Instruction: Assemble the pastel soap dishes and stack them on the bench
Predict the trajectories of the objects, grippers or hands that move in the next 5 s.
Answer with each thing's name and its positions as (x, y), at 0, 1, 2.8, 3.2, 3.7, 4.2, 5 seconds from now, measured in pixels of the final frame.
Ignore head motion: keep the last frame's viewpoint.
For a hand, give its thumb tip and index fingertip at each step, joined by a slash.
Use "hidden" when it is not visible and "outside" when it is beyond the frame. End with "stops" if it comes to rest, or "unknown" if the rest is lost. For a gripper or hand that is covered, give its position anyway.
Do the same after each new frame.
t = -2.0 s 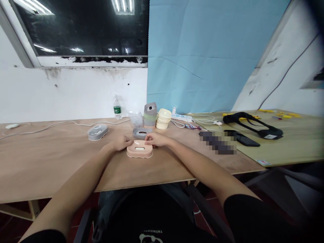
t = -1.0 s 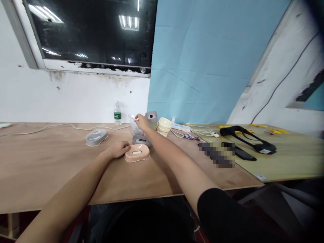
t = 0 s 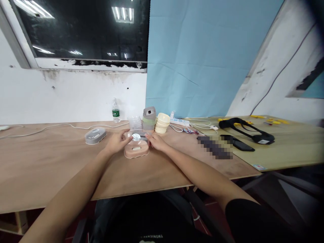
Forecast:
pink soap dish: (136, 150) (137, 151) (95, 128) (96, 129) (90, 129) (84, 129) (85, 128)
clear plastic lid: (136, 137) (138, 145) (93, 124) (94, 125) (89, 126) (82, 126) (84, 126)
cream soap dish base: (164, 118) (164, 118) (164, 118) (164, 118) (164, 118) (164, 119) (175, 114)
left hand: (132, 137)/(129, 130) (132, 141)/(131, 145) (101, 132)/(86, 123) (101, 135)/(87, 124) unknown
right hand: (146, 134)/(149, 146) (143, 140)/(151, 150) (143, 141)/(149, 147) (148, 132)/(152, 138) (166, 125)/(167, 121) (165, 126)/(166, 124) (173, 123)/(175, 123)

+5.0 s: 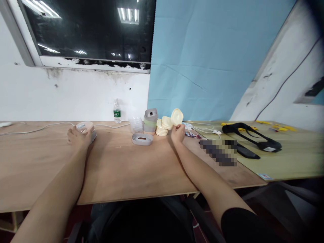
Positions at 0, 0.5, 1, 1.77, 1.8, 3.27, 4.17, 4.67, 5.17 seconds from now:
grey slotted soap dish tray: (142, 139) (142, 139) (142, 139) (142, 139) (142, 139) (137, 139) (135, 151) stops
cream soap dish base: (177, 117) (171, 115) (176, 119) (148, 125) (144, 127) (137, 155) hidden hidden hidden
clear plastic lid: hidden hidden hidden hidden hidden hidden (133, 121) (129, 120) (135, 137)
left hand: (92, 129)/(75, 126) (93, 129)/(77, 126) (92, 129)/(75, 126) (118, 131)/(113, 120) (120, 132)/(117, 122) (128, 135)/(126, 129) (129, 144)/(128, 148) (126, 137)/(121, 129) (125, 132)/(123, 128)
right hand: (175, 126)/(177, 126) (170, 125)/(172, 125) (175, 126)/(178, 126) (156, 126)/(155, 129) (153, 128)/(152, 131) (147, 134)/(149, 139) (135, 120)/(134, 116) (133, 125)/(136, 124) (143, 134)/(147, 144)

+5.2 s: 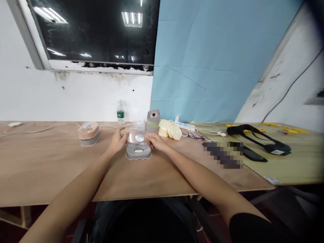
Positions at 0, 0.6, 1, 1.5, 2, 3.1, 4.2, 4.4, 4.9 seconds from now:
grey slotted soap dish tray: (138, 151) (139, 152) (138, 150) (139, 150) (138, 148) (107, 134) (103, 137) stops
clear plastic lid: (138, 137) (139, 146) (138, 146) (139, 144) (138, 143) (107, 131) (103, 133) stops
cream soap dish base: (175, 132) (175, 132) (175, 132) (175, 132) (175, 132) (171, 127) (144, 133) (140, 150) (139, 150)
left hand: (128, 132)/(126, 128) (133, 143)/(132, 147) (133, 144)/(129, 150) (132, 141)/(130, 145) (133, 141)/(133, 135) (112, 137)/(108, 132) (132, 138)/(126, 125) (136, 148)/(135, 141) (135, 147)/(134, 143)
right hand: (146, 135)/(150, 144) (145, 143)/(154, 150) (144, 141)/(153, 149) (146, 140)/(152, 148) (146, 138)/(148, 146) (169, 131)/(173, 131) (154, 133)/(154, 133) (146, 142)/(150, 145) (157, 122)/(155, 116)

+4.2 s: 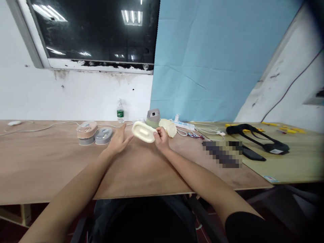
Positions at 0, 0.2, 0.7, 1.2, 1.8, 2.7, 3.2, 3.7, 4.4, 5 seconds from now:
cream soap dish base: (144, 132) (140, 149) (139, 149) (138, 150) (138, 150) hidden hidden hidden hidden hidden
grey slotted soap dish tray: (153, 114) (153, 114) (153, 114) (145, 115) (139, 141) (137, 145) stops
clear plastic lid: hidden hidden hidden hidden hidden (138, 124) (137, 125) (135, 131) (136, 141) (136, 141)
left hand: (132, 137)/(126, 124) (136, 147)/(134, 141) (135, 147)/(134, 143) (132, 137)/(124, 125) (133, 136)/(130, 135) (131, 141)/(130, 143) (131, 139)/(127, 136) (127, 132)/(125, 129) (129, 138)/(125, 145) (130, 139)/(130, 137)
right hand: (154, 132)/(154, 132) (145, 142)/(150, 144) (157, 122)/(155, 116) (150, 126)/(154, 124) (149, 136)/(152, 144) (139, 128)/(140, 126) (137, 124)/(139, 121) (147, 129)/(146, 134) (143, 137)/(145, 142) (142, 136)/(145, 142)

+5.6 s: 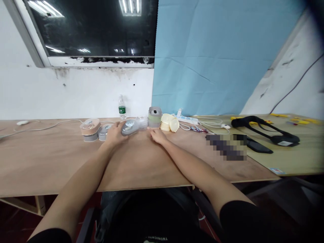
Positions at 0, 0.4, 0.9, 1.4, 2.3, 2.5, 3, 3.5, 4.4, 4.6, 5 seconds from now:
grey slotted soap dish tray: (130, 128) (109, 126) (107, 126) stops
clear plastic lid: (130, 124) (108, 122) (106, 122) stops
cream soap dish base: (174, 124) (174, 124) (173, 122) (176, 113) (139, 142) (139, 142) (140, 142) (140, 143) (140, 146) (140, 146) hidden
grey slotted soap dish tray: (155, 111) (155, 111) (155, 111) (155, 111) (155, 111) (155, 111) (155, 111) (148, 116) (140, 135) (140, 138) (140, 140)
left hand: (127, 136)/(125, 121) (114, 130)/(105, 123) (112, 127)/(102, 122) (128, 129)/(123, 120) (134, 141)/(132, 140) (134, 141)/(133, 141) (134, 141)/(133, 141) (134, 138)/(130, 128) (134, 133)/(127, 143) (134, 136)/(127, 145) (134, 138)/(127, 147)
right hand: (148, 127)/(150, 137) (147, 132)/(151, 137) (171, 124)/(174, 123) (168, 121)/(168, 121) (148, 135)/(151, 137) (150, 130)/(150, 130) (155, 118)/(156, 113) (150, 128)/(154, 125) (150, 129)/(152, 140) (147, 134)/(150, 141) (146, 137)/(152, 142)

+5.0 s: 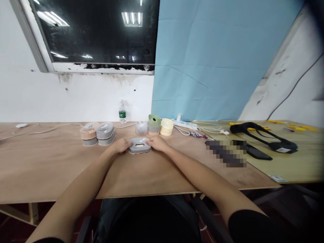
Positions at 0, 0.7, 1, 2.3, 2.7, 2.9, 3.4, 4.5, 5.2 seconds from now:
grey slotted soap dish tray: (140, 145) (140, 145) (140, 145) (140, 145) (140, 145) (140, 145) (129, 137) (121, 136) (119, 136)
clear plastic lid: (141, 125) (140, 125) (140, 126) (140, 141) (140, 140) (140, 140) (129, 134) (121, 133) (120, 132)
cream soap dish base: (167, 123) (167, 123) (167, 123) (167, 123) (167, 123) (167, 123) (167, 123) (168, 124) (170, 116)
left hand: (134, 143)/(126, 152) (134, 143)/(127, 151) (135, 141)/(127, 151) (135, 139)/(133, 143) (134, 138)/(132, 139) (136, 139)/(135, 133) (132, 140)/(129, 135) (131, 143)/(128, 134) (131, 143)/(126, 133)
right hand: (146, 141)/(152, 147) (142, 129)/(142, 124) (142, 126)/(143, 124) (148, 138)/(149, 144) (147, 138)/(148, 144) (147, 136)/(149, 143) (149, 134)/(151, 142) (166, 133)/(167, 130) (174, 123)/(173, 125)

